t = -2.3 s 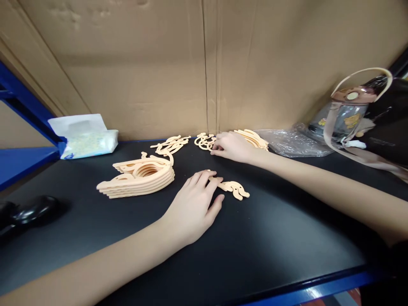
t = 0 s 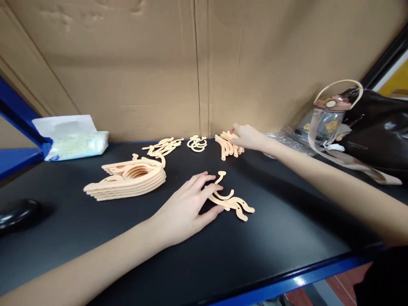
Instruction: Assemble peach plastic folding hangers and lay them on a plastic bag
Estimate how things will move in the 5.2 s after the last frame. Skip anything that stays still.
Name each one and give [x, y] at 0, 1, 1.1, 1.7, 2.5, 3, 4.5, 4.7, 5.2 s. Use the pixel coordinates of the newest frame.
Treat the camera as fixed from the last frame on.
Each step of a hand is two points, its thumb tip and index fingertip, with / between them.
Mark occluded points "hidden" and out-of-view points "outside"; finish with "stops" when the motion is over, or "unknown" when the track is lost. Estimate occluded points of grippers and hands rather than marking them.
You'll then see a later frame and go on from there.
peach plastic hanger hook: [218, 193] [218, 193] [218, 193] [218, 193] [218, 193] [218, 193] [218, 193] [213, 199] [217, 181]
peach plastic hanger arm: hidden [223, 193] [221, 193] [214, 187] [212, 178] [211, 175] [223, 174] [224, 175] [230, 179]
peach plastic hanger arm: hidden [226, 187] [224, 187] [215, 183] [211, 174] [218, 180] [228, 179] [228, 180] [232, 181]
left hand: [222, 207]/[223, 190] [211, 193]/[214, 188] [208, 192]/[210, 189] [204, 186]/[204, 186] [199, 176]/[201, 173] [196, 177]/[199, 169] [202, 190]/[209, 194] [201, 192]/[206, 198] [205, 186]/[206, 193]
right hand: [232, 141]/[231, 133] [229, 150]/[236, 150] [229, 150]/[232, 148] [230, 196]/[225, 187] [231, 180]/[229, 183] [231, 172]/[226, 172] [231, 183]/[235, 183] [230, 185]/[232, 182] [226, 189]/[223, 178]

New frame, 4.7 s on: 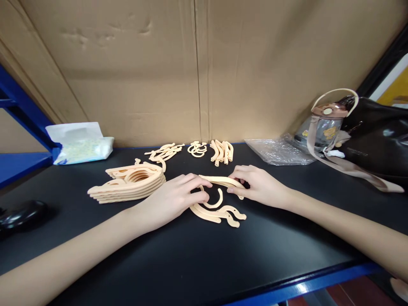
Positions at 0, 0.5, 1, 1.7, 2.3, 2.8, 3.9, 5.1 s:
peach plastic hanger hook: [211, 204] [215, 186] [238, 171] [248, 171] [240, 173] [231, 176] [221, 179] [221, 184]
peach plastic hanger arm: [222, 180] [227, 184] [221, 185] [217, 195] [215, 198] [206, 215] [200, 213] [197, 210]
left hand: [199, 197]/[204, 203] [203, 191]/[204, 197] [204, 188]/[207, 180] [197, 177]/[200, 184] [202, 186]/[199, 189] [212, 202]/[212, 204] [222, 213]/[204, 213] [220, 214]/[211, 216]
right hand: [228, 190]/[230, 188] [223, 193]/[221, 183] [241, 156]/[241, 169] [232, 167]/[241, 174] [231, 175]/[230, 169] [232, 180]/[231, 173] [221, 212]/[217, 208] [221, 216]/[223, 210]

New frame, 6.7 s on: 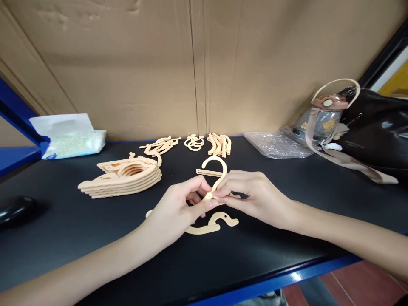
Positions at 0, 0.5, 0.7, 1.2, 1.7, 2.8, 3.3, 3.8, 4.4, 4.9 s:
peach plastic hanger hook: [222, 167] [198, 153] [194, 150] [195, 161] [198, 165] [206, 166] [208, 165] [202, 161] [230, 155] [236, 160]
peach plastic hanger arm: [185, 205] [178, 201] [172, 203] [172, 220] [175, 218] [171, 219] [172, 217] [177, 213] [206, 185] [213, 189]
peach plastic hanger arm: [215, 174] [218, 175] [218, 175] [234, 175] [230, 187] [227, 191] [229, 191] [230, 190] [251, 175] [257, 182]
left hand: [222, 199]/[214, 203] [202, 176]/[204, 174] [198, 173]/[199, 171] [203, 181]/[205, 182] [207, 181]/[208, 187] [206, 183]/[213, 188] [210, 186]/[212, 194] [211, 186]/[213, 189] [204, 190]/[210, 185] [202, 193]/[212, 190]
right hand: [218, 202]/[215, 203] [228, 185]/[232, 187] [226, 195]/[234, 198] [235, 188]/[230, 191] [224, 191]/[224, 194] [217, 197]/[214, 196] [218, 199]/[216, 198] [215, 193]/[217, 194] [234, 174]/[246, 179] [243, 176]/[253, 182]

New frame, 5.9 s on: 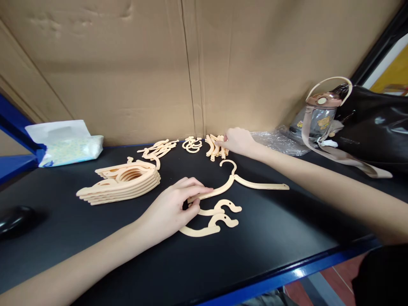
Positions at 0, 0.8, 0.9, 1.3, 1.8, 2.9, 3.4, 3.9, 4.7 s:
notched peach hanger end piece: [215, 210] [215, 210] [215, 210] [215, 210] [215, 210] [215, 210] [215, 210] [215, 210] [211, 201]
left hand: [195, 200]/[215, 192] [196, 201]/[214, 194] [195, 201]/[215, 194] [196, 201]/[214, 195] [197, 201]/[217, 193] [195, 201]/[216, 195] [195, 203]/[215, 196] [201, 194]/[211, 184] [199, 196]/[208, 196]
right hand: [218, 143]/[227, 143] [233, 140]/[237, 145] [229, 139]/[233, 145] [211, 139]/[224, 133] [219, 149]/[221, 142] [241, 150]/[225, 153] [308, 187]/[301, 188] [261, 232]/[251, 231] [230, 209]/[227, 206]

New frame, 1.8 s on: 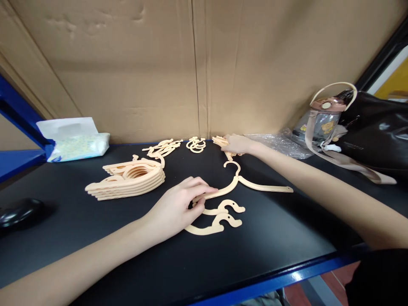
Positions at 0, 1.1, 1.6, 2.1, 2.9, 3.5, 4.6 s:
notched peach hanger end piece: [218, 210] [218, 210] [218, 210] [218, 210] [215, 200] [213, 200] [190, 188]
left hand: [201, 200]/[221, 193] [199, 200]/[219, 195] [199, 201]/[219, 196] [205, 193]/[215, 184] [204, 195]/[212, 195] [216, 202]/[208, 208] [208, 193]/[187, 194]
right hand: [222, 149]/[224, 143] [244, 151]/[229, 154] [312, 190]/[305, 191] [266, 232]/[255, 231] [233, 208]/[231, 206] [219, 202]/[223, 204] [226, 191]/[223, 189]

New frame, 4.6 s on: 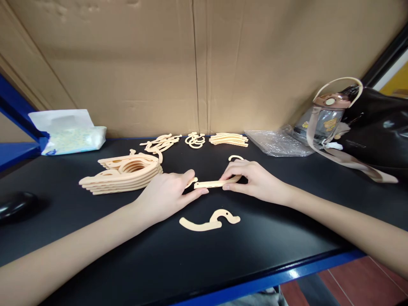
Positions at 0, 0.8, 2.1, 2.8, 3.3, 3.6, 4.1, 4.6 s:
peach plastic hanger hook: [239, 158] [244, 152] [245, 149] [238, 155] [238, 157] [227, 155] [213, 171] [212, 170]
peach plastic hanger arm: [217, 184] [217, 183] [218, 184] [216, 185] [218, 188] [214, 184] [203, 183] [197, 178]
peach plastic hanger arm: hidden hidden [262, 172] [259, 171] [262, 170] [248, 168] [235, 177] [225, 188]
notched peach hanger end piece: [188, 184] [188, 184] [188, 185] [186, 191] [204, 176] [208, 179] [195, 173] [200, 162]
left hand: [206, 189]/[184, 190] [206, 189]/[184, 191] [203, 188]/[187, 195] [193, 191]/[196, 195] [201, 184]/[205, 176] [200, 192]/[206, 185] [191, 175]/[195, 175] [192, 174]/[196, 175]
right hand: [224, 187]/[222, 186] [225, 188]/[223, 185] [223, 189]/[221, 186] [223, 188]/[221, 186] [227, 192]/[224, 188] [227, 186]/[225, 170] [227, 194]/[217, 187] [224, 215]/[220, 203]

